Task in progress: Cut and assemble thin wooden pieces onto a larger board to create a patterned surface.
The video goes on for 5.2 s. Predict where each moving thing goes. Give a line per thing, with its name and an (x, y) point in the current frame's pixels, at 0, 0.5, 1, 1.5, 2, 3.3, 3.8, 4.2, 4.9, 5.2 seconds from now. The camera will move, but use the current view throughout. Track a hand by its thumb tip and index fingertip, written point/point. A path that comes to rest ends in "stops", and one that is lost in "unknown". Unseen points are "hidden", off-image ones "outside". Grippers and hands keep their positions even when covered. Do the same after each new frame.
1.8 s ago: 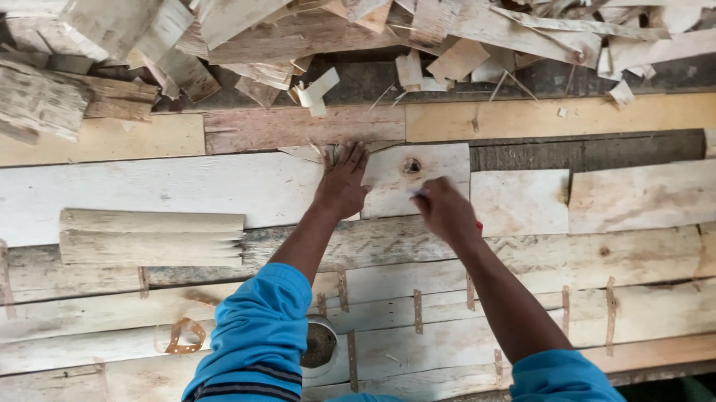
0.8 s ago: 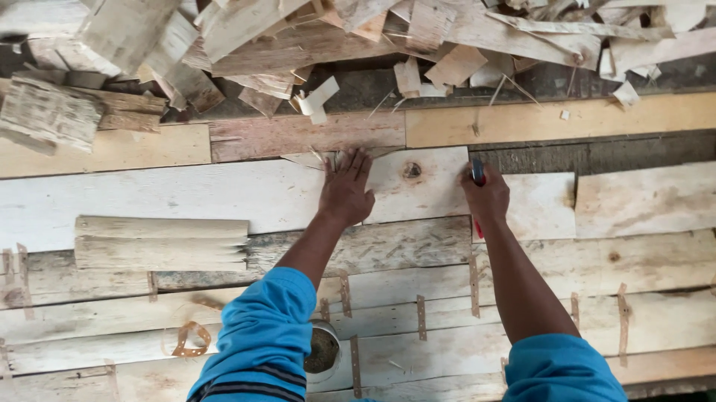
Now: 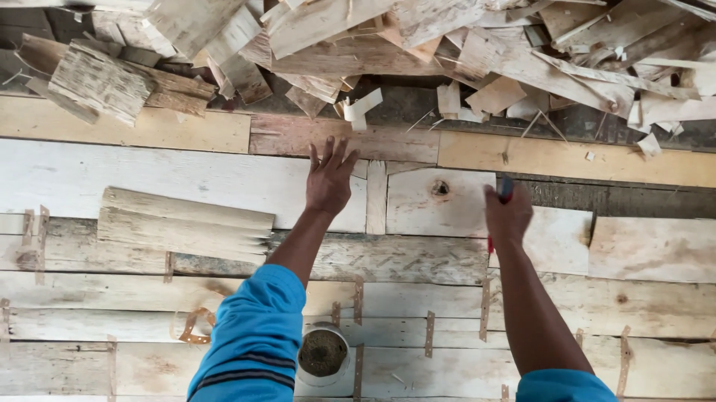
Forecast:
red utility knife: (500, 210) (407, 186) (399, 173) (402, 171) (426, 173) (422, 168) (434, 171) (391, 301) outside outside
left hand: (348, 167)/(357, 152) (345, 162)/(347, 162) (366, 199)/(375, 188) (368, 197)/(379, 187) (373, 194)/(382, 188) (377, 192)/(384, 187) (368, 189)/(370, 188) (357, 277)/(362, 275) (290, 383)/(292, 383) outside/(236, 398)
right hand: (485, 190)/(500, 197) (391, 189)/(402, 179) (382, 171)/(396, 168) (384, 168)/(399, 165) (413, 173)/(422, 170) (413, 171)/(424, 162) (418, 173)/(430, 168) (364, 270)/(369, 269) (300, 390)/(304, 396) outside

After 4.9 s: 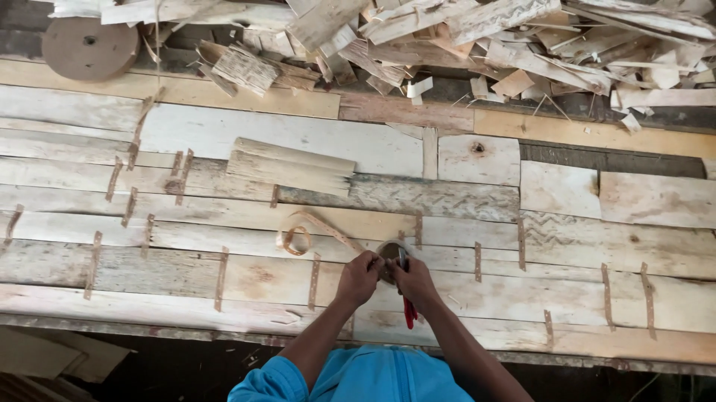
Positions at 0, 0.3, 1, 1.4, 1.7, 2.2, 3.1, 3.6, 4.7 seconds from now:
red utility knife: (406, 288) (363, 311) (300, 303) (306, 238) (287, 150) (264, 117) (279, 152) (298, 261) (290, 340)
narrow grey-beige veneer strip: (218, 80) (218, 80) (218, 80) (218, 80) (218, 80) (211, 73) (253, 140) (278, 262) (274, 339)
left hand: (380, 262)/(380, 266) (335, 280)/(335, 278) (283, 259)/(274, 277) (264, 196)/(267, 196) (242, 118)/(239, 119) (220, 83)/(210, 81) (235, 139)/(246, 136) (266, 254)/(268, 256) (280, 340)/(275, 343)
right hand: (390, 263)/(391, 272) (339, 286)/(343, 287) (286, 281)/(289, 285) (291, 225)/(298, 220) (271, 137)/(281, 137) (247, 106)/(257, 107) (257, 143)/(266, 146) (280, 256)/(288, 265) (292, 349)/(289, 339)

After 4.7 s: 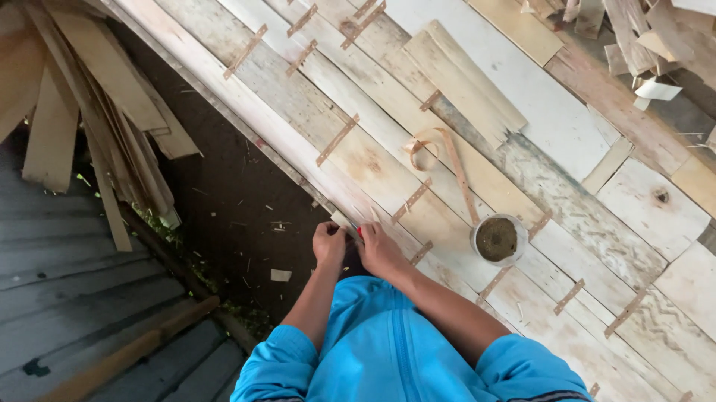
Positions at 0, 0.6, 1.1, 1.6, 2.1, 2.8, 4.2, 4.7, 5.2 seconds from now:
red utility knife: (361, 233) (362, 236) (360, 235) hidden hidden hidden hidden hidden (386, 257)
right hand: (358, 242)/(362, 233) (357, 247)/(364, 235) (361, 238)/(359, 226) (356, 235)/(354, 220) (352, 230)/(354, 218) (358, 234)/(357, 223) (367, 254)/(372, 244) (376, 262)/(380, 253) (388, 269)/(390, 258)

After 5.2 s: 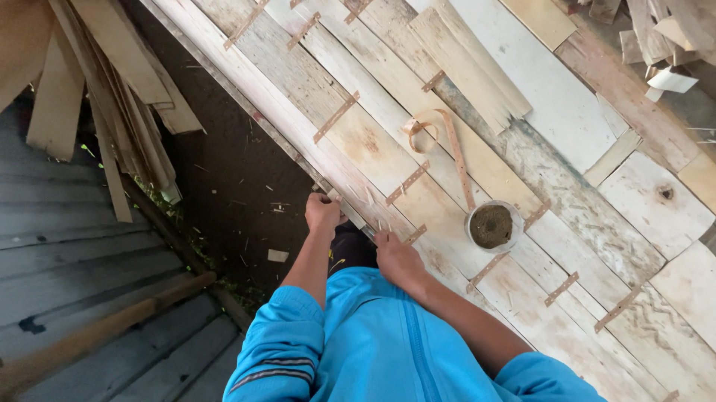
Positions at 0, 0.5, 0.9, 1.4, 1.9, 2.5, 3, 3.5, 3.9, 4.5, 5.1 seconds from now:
red utility knife: (377, 237) (368, 210) (392, 196) (557, 154) (618, 83) (606, 92) (600, 93) (609, 86) (444, 146) (380, 224) (368, 213)
narrow grey-beige veneer strip: (348, 209) (344, 209) (344, 198) (470, 142) (589, 67) (583, 74) (578, 78) (570, 57) (422, 141) (354, 213) (351, 209)
left hand: (337, 198)/(329, 202) (341, 203)/(329, 205) (348, 196)/(341, 200) (481, 146)/(470, 145) (577, 83)/(591, 64) (572, 90)/(578, 63) (561, 76)/(577, 63) (551, 63)/(551, 61) (413, 133)/(412, 136) (345, 210)/(345, 212) (349, 210)/(345, 210)
right hand: (377, 249)/(381, 238) (360, 221)/(369, 211) (383, 204)/(392, 199) (544, 146)/(551, 145) (605, 92)/(614, 90) (589, 98)/(607, 90) (586, 97)/(597, 96) (593, 76)/(600, 79) (431, 138)/(432, 135) (366, 233)/(373, 224) (361, 220)/(369, 219)

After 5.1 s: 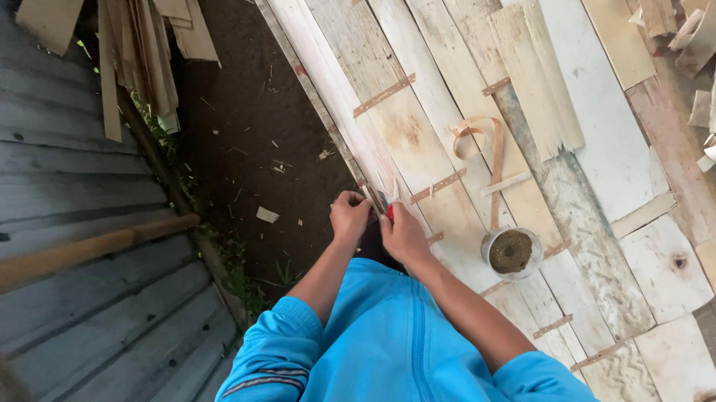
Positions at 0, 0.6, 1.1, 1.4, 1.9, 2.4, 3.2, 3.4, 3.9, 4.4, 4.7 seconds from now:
red utility knife: (390, 212) hidden hidden hidden hidden hidden (385, 222) (386, 222) (391, 234) (397, 241) (399, 242)
right hand: (382, 218)/(390, 218) (374, 211)/(379, 207) (377, 210)/(378, 207) (378, 212)/(378, 206) (380, 219)/(382, 212) (384, 228)/(385, 219) (387, 236)/(389, 226) (389, 241)/(391, 231) (395, 251)/(397, 242) (398, 261)/(401, 247) (400, 262)/(402, 249)

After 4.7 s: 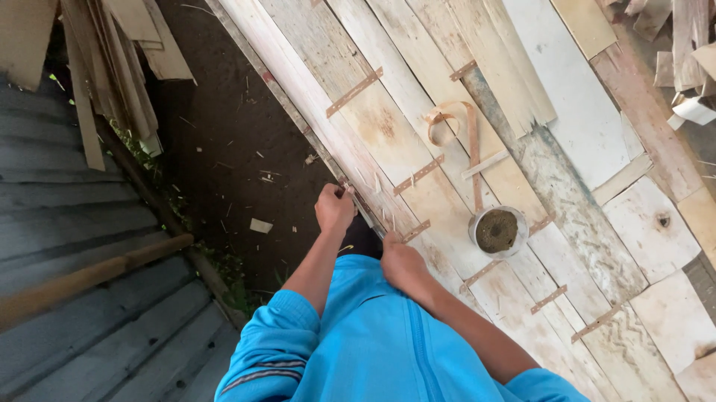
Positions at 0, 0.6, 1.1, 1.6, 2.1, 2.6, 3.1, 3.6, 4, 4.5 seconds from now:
red utility knife: (386, 234) (408, 223) (505, 185) (627, 131) (642, 111) (634, 113) (631, 114) (625, 119) (625, 120) (633, 118)
narrow grey-beige veneer strip: (361, 207) (386, 197) (487, 147) (604, 94) (611, 81) (605, 81) (605, 81) (599, 85) (602, 82) (606, 85)
left hand: (349, 191)/(346, 197) (369, 172)/(372, 177) (482, 126)/(478, 128) (584, 80)/(577, 82) (587, 70)/(583, 67) (584, 72)/(579, 65) (583, 70)/(582, 59) (576, 75)/(576, 62) (581, 74)/(587, 60) (578, 79)/(584, 71)
right hand: (389, 254)/(390, 241) (386, 216)/(392, 212) (498, 167)/(500, 171) (626, 108)/(630, 116) (635, 94)/(638, 101) (631, 101)/(633, 108) (623, 98)/(629, 109) (622, 96)/(625, 112) (623, 101)/(624, 112) (629, 97)/(631, 107)

